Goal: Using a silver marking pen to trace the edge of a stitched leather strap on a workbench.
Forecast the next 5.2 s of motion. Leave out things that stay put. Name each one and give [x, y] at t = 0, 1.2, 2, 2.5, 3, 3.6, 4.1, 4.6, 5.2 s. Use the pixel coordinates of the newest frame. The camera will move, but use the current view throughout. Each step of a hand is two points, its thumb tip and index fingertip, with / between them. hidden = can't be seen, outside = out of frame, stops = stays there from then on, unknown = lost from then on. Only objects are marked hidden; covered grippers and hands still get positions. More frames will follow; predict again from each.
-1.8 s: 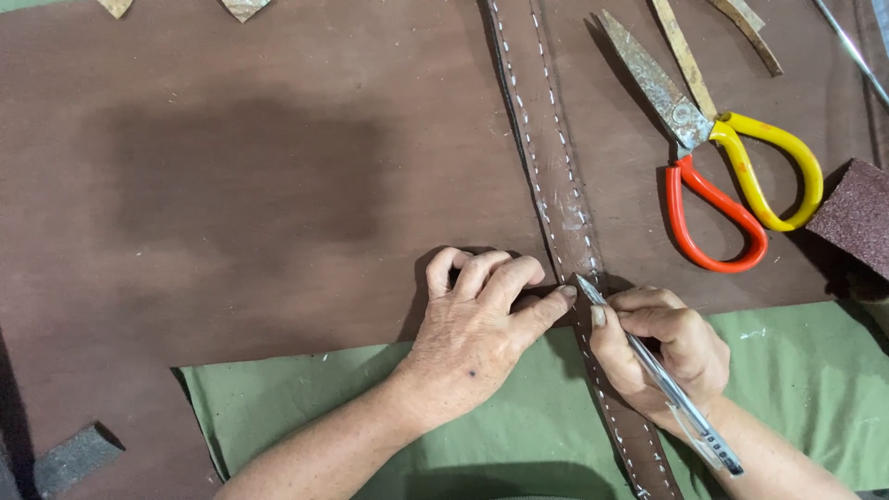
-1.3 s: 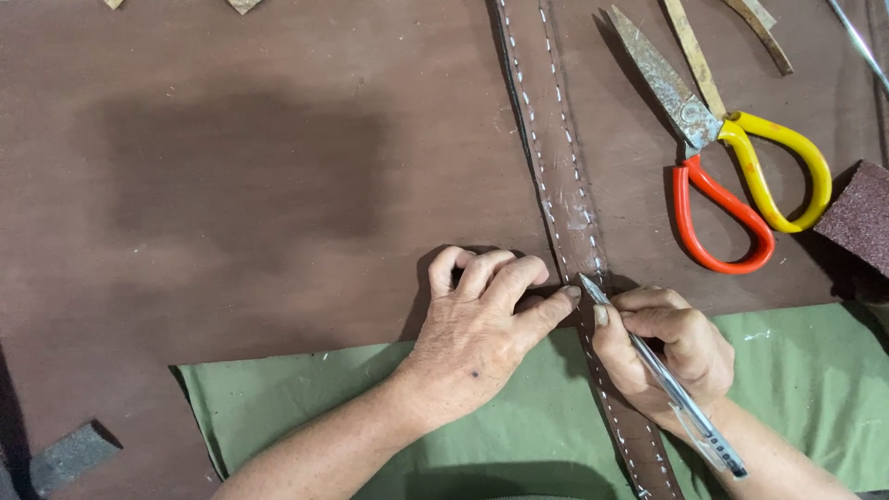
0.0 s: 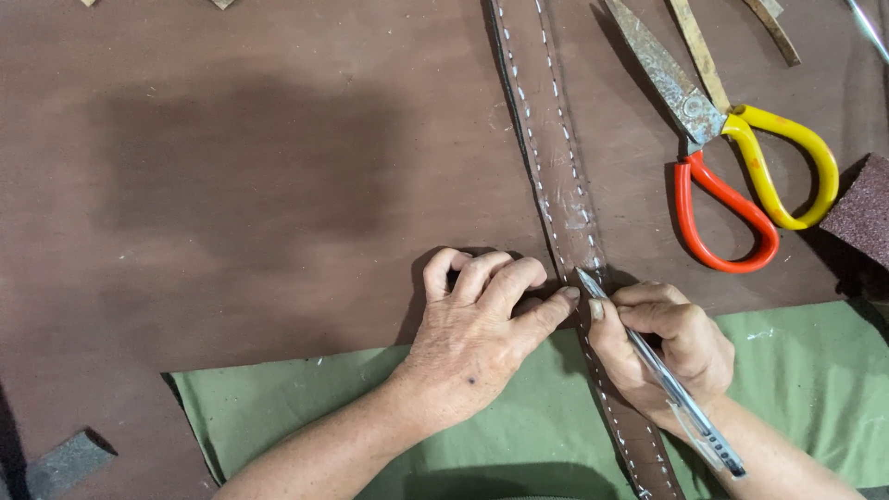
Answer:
silver marking pen: [658, 371] [667, 369] [672, 369] [673, 369] [675, 368] [677, 373] [703, 389] [672, 408] [671, 413]
left hand: [542, 303]/[569, 294] [541, 309]/[573, 296] [530, 308]/[573, 293] [531, 306]/[573, 293] [536, 306]/[572, 294] [535, 307]/[571, 295] [530, 304]/[573, 297] [542, 317]/[581, 320] [537, 311]/[578, 320]
right hand: [601, 292]/[617, 317] [609, 292]/[642, 311] [611, 292]/[648, 308] [614, 293]/[649, 309] [614, 292]/[646, 309] [614, 295]/[645, 317] [640, 319]/[681, 339] [612, 337]/[648, 360] [610, 345]/[642, 359]

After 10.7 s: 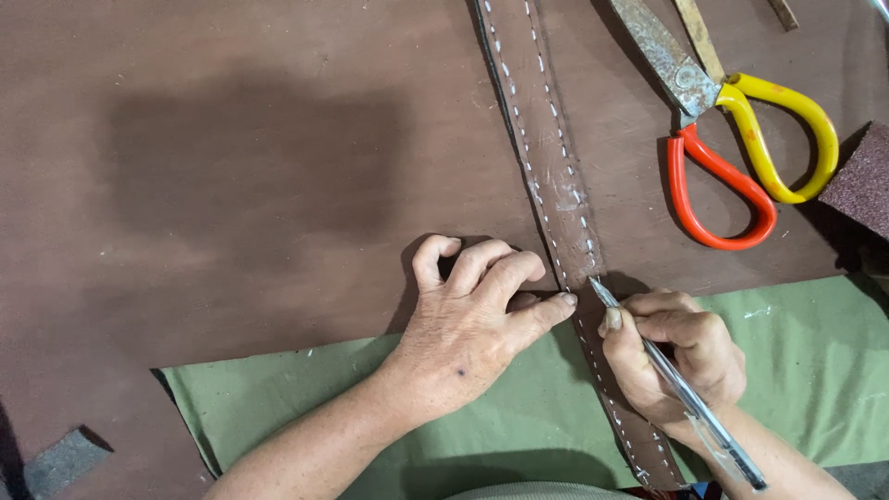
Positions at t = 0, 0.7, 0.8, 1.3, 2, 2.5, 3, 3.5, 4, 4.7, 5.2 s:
silver marking pen: [676, 382] [678, 385] [678, 386] [716, 405] [674, 416] [672, 421] [670, 418] stops
left hand: [534, 295]/[566, 304] [534, 296]/[568, 304] [537, 297]/[568, 304] [537, 303]/[569, 303] [546, 350]/[586, 344] stops
right hand: [613, 307]/[654, 325] [613, 308]/[652, 325] [615, 311]/[655, 328] [663, 345]/[690, 382] [617, 347]/[650, 363] [614, 346]/[641, 370] [614, 340]/[642, 366] [610, 339]/[639, 363] [611, 339]/[643, 363] [609, 337]/[640, 359] [610, 338]/[637, 358]

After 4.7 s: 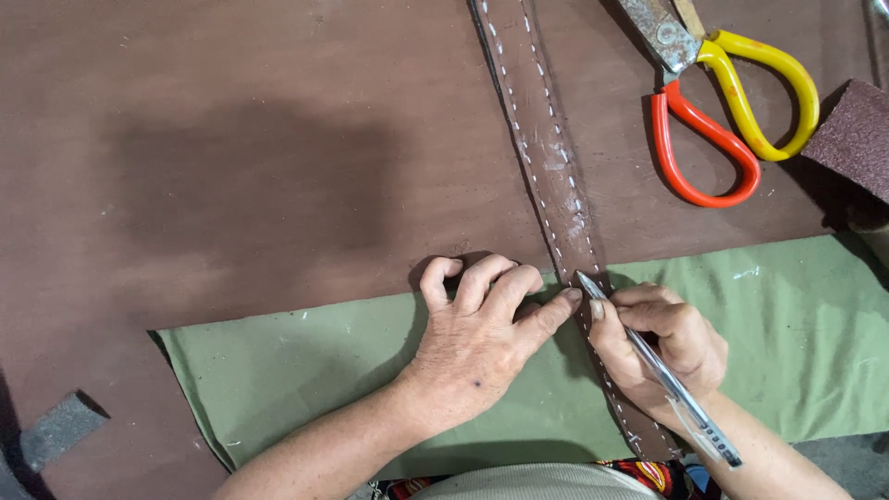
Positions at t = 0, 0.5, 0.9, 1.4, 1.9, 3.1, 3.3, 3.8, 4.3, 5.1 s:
silver marking pen: [657, 368] [656, 368] [659, 367] [659, 368] [664, 367] [670, 367] [670, 366] [671, 369] [678, 376] [670, 399]
left hand: [537, 310]/[570, 294] [540, 307]/[570, 295] [541, 307]/[571, 295] [533, 306]/[571, 293] [535, 303]/[569, 293] [532, 303]/[572, 294] [534, 305]/[571, 295] [537, 304]/[570, 295] [532, 305]/[571, 297] [529, 318]/[577, 323]
right hand: [600, 296]/[630, 317] [601, 298]/[627, 316] [603, 300]/[631, 317] [604, 294]/[627, 316] [606, 293]/[638, 312] [613, 292]/[650, 310] [612, 293]/[651, 309] [614, 293]/[652, 312] [616, 300]/[648, 320] [612, 327]/[648, 348]

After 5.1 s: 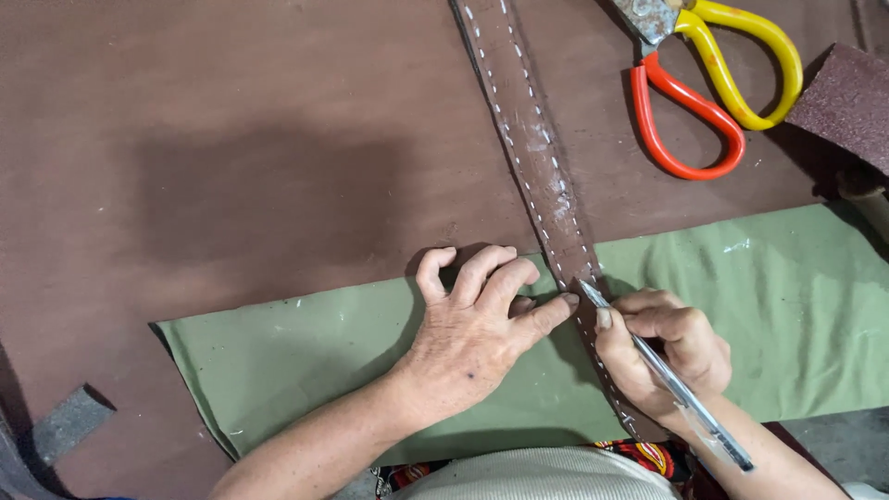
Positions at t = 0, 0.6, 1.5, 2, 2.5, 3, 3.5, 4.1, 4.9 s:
left hand: [519, 297]/[567, 300] [535, 305]/[570, 300] [543, 300]/[569, 298] [543, 298]/[568, 300] [543, 299]/[567, 298] [542, 300]/[568, 297] [538, 301]/[567, 298] [545, 297]/[569, 297] [545, 296]/[567, 296]
right hand: [605, 306]/[642, 325] [607, 322]/[632, 338] [605, 315]/[636, 331] [601, 308]/[605, 328] [602, 306]/[629, 322] [600, 304]/[609, 327] [599, 303]/[605, 325] [605, 304]/[641, 317] [611, 300]/[648, 317]

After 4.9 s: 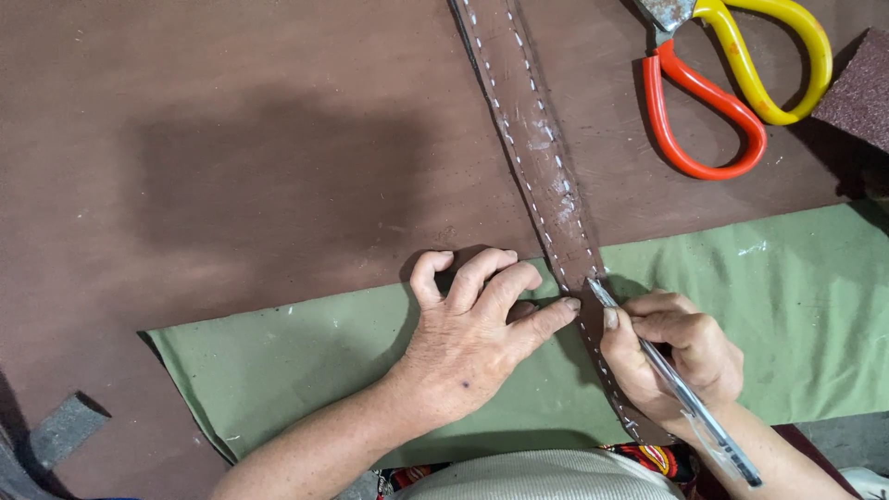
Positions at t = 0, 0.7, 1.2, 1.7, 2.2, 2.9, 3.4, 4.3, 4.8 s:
silver marking pen: [674, 381] [676, 380] [676, 383] [696, 402] [694, 411] [678, 401] [677, 400] stops
left hand: [545, 304]/[568, 306] [547, 304]/[570, 306] [545, 306]/[569, 306] [536, 313]/[572, 308] [536, 346]/[578, 338] stops
right hand: [614, 303]/[653, 322] [618, 302]/[657, 320] [616, 304]/[648, 322] [630, 327]/[659, 351] [625, 337]/[662, 362] [619, 330]/[648, 348] [617, 326]/[649, 347] stops

